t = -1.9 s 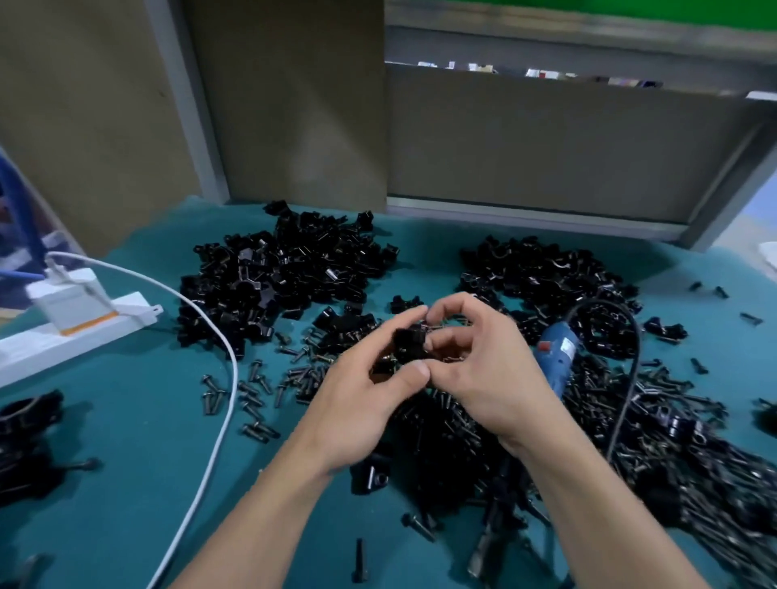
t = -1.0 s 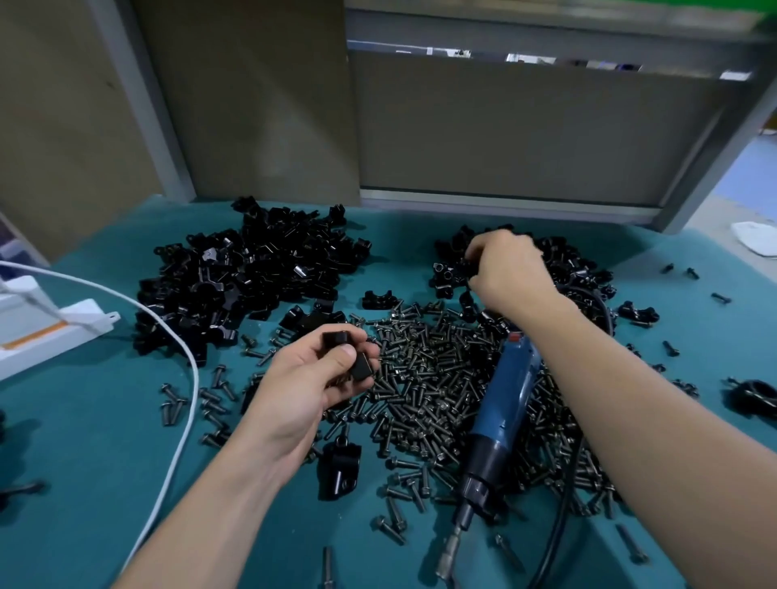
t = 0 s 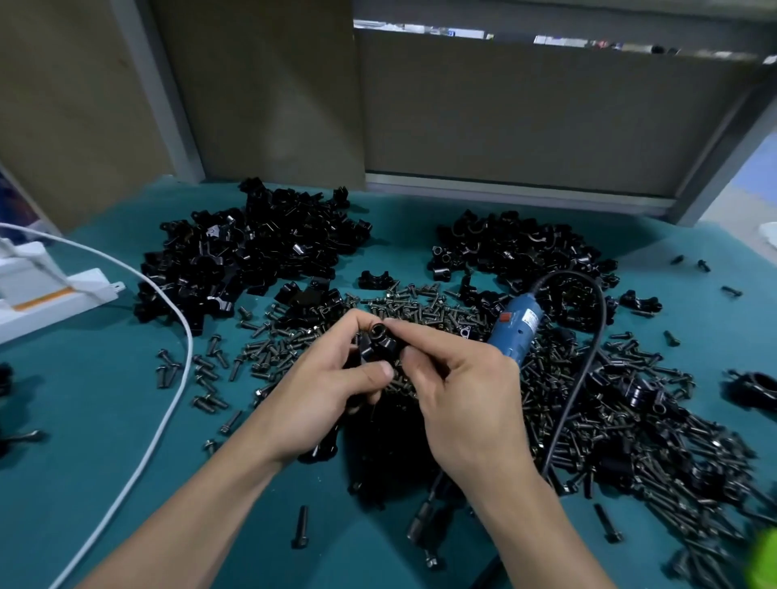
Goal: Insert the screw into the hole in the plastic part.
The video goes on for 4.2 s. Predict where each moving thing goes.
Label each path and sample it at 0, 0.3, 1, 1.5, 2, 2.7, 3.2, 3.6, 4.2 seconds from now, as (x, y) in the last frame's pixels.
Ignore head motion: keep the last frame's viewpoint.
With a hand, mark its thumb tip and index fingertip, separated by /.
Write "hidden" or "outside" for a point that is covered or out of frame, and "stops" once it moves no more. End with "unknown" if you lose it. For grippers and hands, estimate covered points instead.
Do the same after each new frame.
black plastic bracket: (365, 349) (363, 349) (357, 352) (359, 361) (370, 364) (375, 349) (395, 339) (392, 351) (398, 353)
black plastic clamp cap: (384, 341) (381, 348) (375, 353) (374, 363) (394, 363) (396, 355) (405, 330) (402, 341) (406, 345)
left hand: (392, 366)/(401, 338) (359, 395)/(375, 350) (347, 406)/(371, 346) (350, 393)/(377, 353) (369, 418)/(400, 316) (385, 345)/(395, 312) (388, 334)/(406, 309) (410, 368)/(416, 326) (410, 373)/(404, 331)
right hand: (399, 346)/(376, 317) (373, 368)/(375, 330) (366, 372)/(377, 324) (364, 381)/(361, 333) (369, 373)/(363, 342) (410, 380)/(380, 314) (398, 358)/(403, 317) (394, 376)/(404, 331) (401, 380)/(407, 335)

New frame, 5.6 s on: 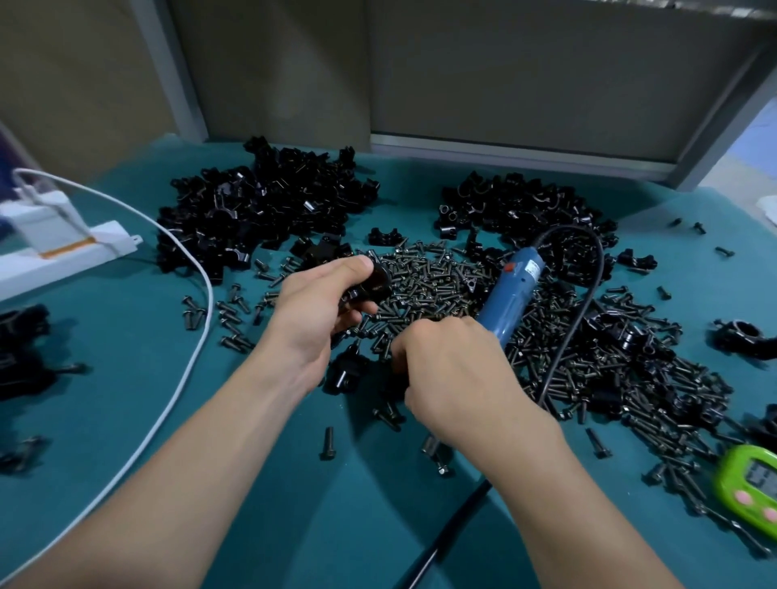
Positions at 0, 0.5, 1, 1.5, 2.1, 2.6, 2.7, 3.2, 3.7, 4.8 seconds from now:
black plastic bracket: (365, 285) (397, 298) (391, 290) (394, 294) (395, 292) (394, 296) (393, 293) (395, 297) (395, 296) (378, 298)
black plastic clamp cap: (378, 282) (411, 297) (410, 285) (414, 290) (416, 286) (414, 288) (413, 287) (414, 290) (414, 289) (393, 294)
dark metal screw: hidden (448, 282) (430, 288) (424, 289) (426, 288) (422, 287) (426, 293) (425, 296) (427, 294) hidden
left hand: (366, 264)/(377, 269) (408, 295)/(404, 267) (419, 292)/(409, 257) (418, 306)/(420, 265) (423, 302)/(424, 262) (420, 304)/(414, 266) (416, 302)/(410, 263) (416, 307)/(409, 265) (416, 307)/(407, 267) (400, 298)/(383, 266)
right hand: (421, 366)/(400, 362) (452, 270)/(453, 264) (427, 282)/(436, 278) (423, 286)/(431, 288) (424, 282)/(431, 287) (425, 269)/(439, 311) (428, 279)/(436, 310) (429, 288)/(429, 306) (432, 286)/(431, 300) (457, 306)/(518, 319)

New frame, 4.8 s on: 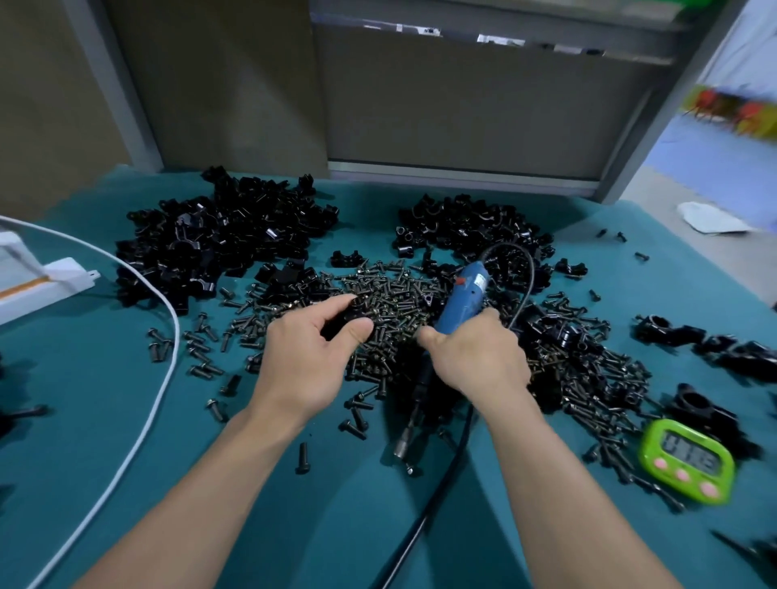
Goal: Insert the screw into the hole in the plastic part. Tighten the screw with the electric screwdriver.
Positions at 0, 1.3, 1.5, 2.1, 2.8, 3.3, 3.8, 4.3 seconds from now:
black plastic bracket: (344, 321) (363, 344) (363, 343) (361, 340) (363, 344) (361, 342) stops
black plastic clamp cap: (357, 316) (379, 338) (379, 336) (374, 333) (373, 337) (368, 336) stops
blue electric screwdriver: (449, 328) (500, 298) (500, 298) (499, 293) (494, 293) (488, 293) (492, 287) (496, 292)
dark metal screw: hidden (389, 341) (390, 340) (381, 335) (377, 338) (373, 340) (372, 337) (370, 333)
left hand: (364, 319)/(346, 290) (388, 351)/(376, 316) (385, 345)/(371, 311) (378, 343)/(362, 312) (403, 355)/(381, 336) (384, 359)/(380, 344) (384, 356)/(369, 356) (395, 352)/(377, 341)
right hand: (417, 323)/(472, 330) (476, 269)/(488, 269) (476, 269)/(487, 268) (478, 270)/(494, 263) (473, 270)/(491, 262) (467, 272)/(484, 262) (469, 268)/(490, 254) (494, 259)/(479, 251)

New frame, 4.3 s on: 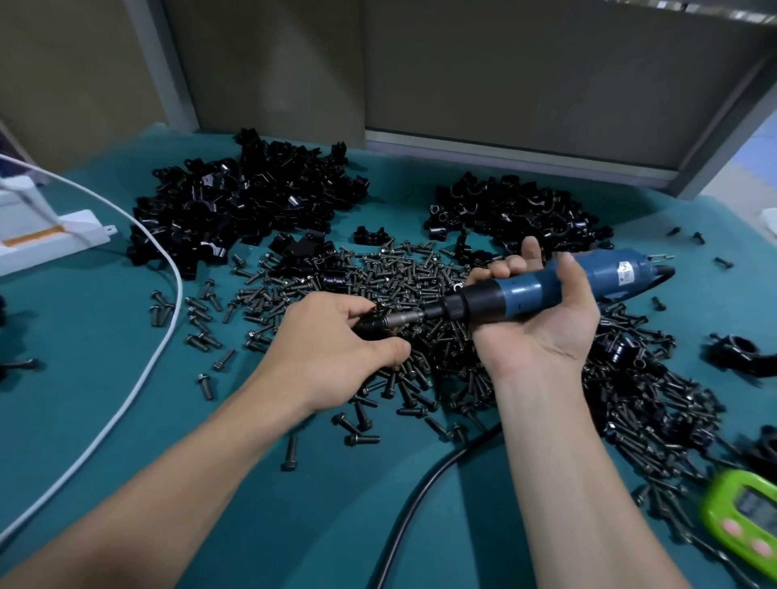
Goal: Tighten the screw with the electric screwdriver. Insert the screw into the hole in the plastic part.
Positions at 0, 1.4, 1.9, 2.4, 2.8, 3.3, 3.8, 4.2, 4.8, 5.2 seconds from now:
black plastic bracket: (370, 325) (299, 265) (306, 270) (308, 271) (344, 297) (373, 307) (381, 311) (385, 321) (375, 318) (373, 325)
black plastic clamp cap: (378, 322) (304, 257) (313, 263) (315, 263) (352, 288) (382, 301) (391, 302) (397, 314) (386, 310) (387, 321)
blue electric screwdriver: (540, 289) (507, 307) stops
dark metal screw: (384, 322) hidden hidden hidden hidden (367, 301) (381, 305) hidden hidden hidden
dark metal screw: hidden hidden hidden hidden (426, 323) (418, 320) (413, 318) (421, 324) (405, 321) (404, 321)
left hand: (411, 346)/(391, 331) (340, 273)/(322, 261) (346, 283)/(330, 265) (347, 285)/(330, 266) (378, 320)/(376, 295) (399, 339)/(398, 305) (408, 343)/(414, 313) (408, 355)/(418, 324) (398, 349)/(404, 321) (392, 349)/(404, 308)
right hand: (542, 248)/(524, 238) (364, 405)/(357, 405) (361, 398)/(343, 390) (353, 426)/(338, 424) (430, 317)/(437, 313) (425, 323)/(431, 306) (414, 323)/(423, 323) (429, 299)/(434, 336) (418, 320)/(412, 333) (412, 313)/(405, 334)

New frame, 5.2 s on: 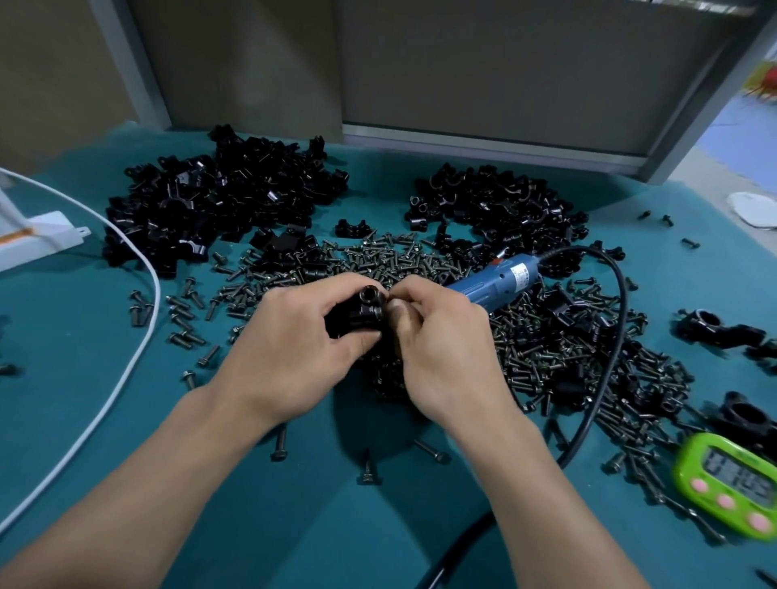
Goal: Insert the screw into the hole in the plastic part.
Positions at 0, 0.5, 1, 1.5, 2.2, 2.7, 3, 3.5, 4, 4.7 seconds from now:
black plastic bracket: (357, 312) (348, 299) (332, 313) (325, 304) (323, 298) (323, 299) (326, 302) (342, 314) (348, 324) (350, 327)
black plastic clamp cap: (370, 307) (358, 293) (346, 295) (333, 282) (335, 277) (332, 278) (325, 281) (345, 295) hidden hidden
dark metal screw: (387, 307) (385, 313) (403, 320) (369, 294) (353, 299) (351, 303) (355, 298) (361, 298) stops
left hand: (377, 335)/(386, 294) (375, 321)/(374, 316) (360, 313)/(371, 307) (326, 260)/(352, 290) (316, 238)/(358, 274) (319, 245)/(354, 275) (317, 259)/(353, 281) (343, 270)/(360, 294) (359, 264)/(366, 292) (366, 261)/(365, 287)
right hand: (394, 299)/(388, 320) (392, 317)/(373, 308) (413, 326)/(407, 319) (366, 304)/(376, 303) (354, 312)/(355, 313) (345, 313)/(346, 316) (354, 311)/(354, 303) (362, 306)/(364, 312) (371, 294)/(396, 344) (371, 295)/(388, 338)

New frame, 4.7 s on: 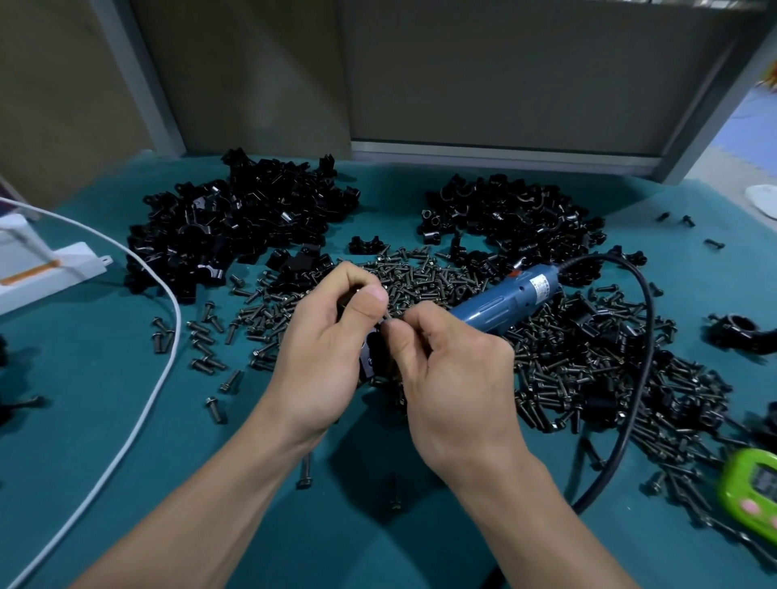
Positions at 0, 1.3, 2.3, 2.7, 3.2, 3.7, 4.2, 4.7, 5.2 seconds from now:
black plastic bracket: (370, 350) (347, 344) (406, 337) (392, 326) (428, 374) (425, 351) (424, 351) (429, 368) (424, 362)
black plastic clamp cap: hidden hidden (429, 329) (406, 315) (445, 369) (436, 340) (437, 341) (444, 361) (438, 355)
dark metal screw: hidden hidden hidden (472, 330) (480, 353) (469, 357) (469, 355) (454, 354) (456, 357)
left hand: (385, 283)/(384, 308) (364, 295)/(370, 307) (456, 367)/(440, 331) (435, 338)/(413, 311) (462, 408)/(456, 360) (459, 377)/(451, 357) (454, 375)/(456, 358) (459, 391)/(471, 369) (444, 386)/(461, 369)
right hand: (390, 315)/(410, 359) (426, 361)/(434, 362) (573, 396)/(574, 405) (473, 348)/(477, 337) (485, 359)/(482, 339) (479, 347)/(476, 342) (480, 345)/(478, 341) (469, 342)/(474, 394) (464, 361)/(459, 382)

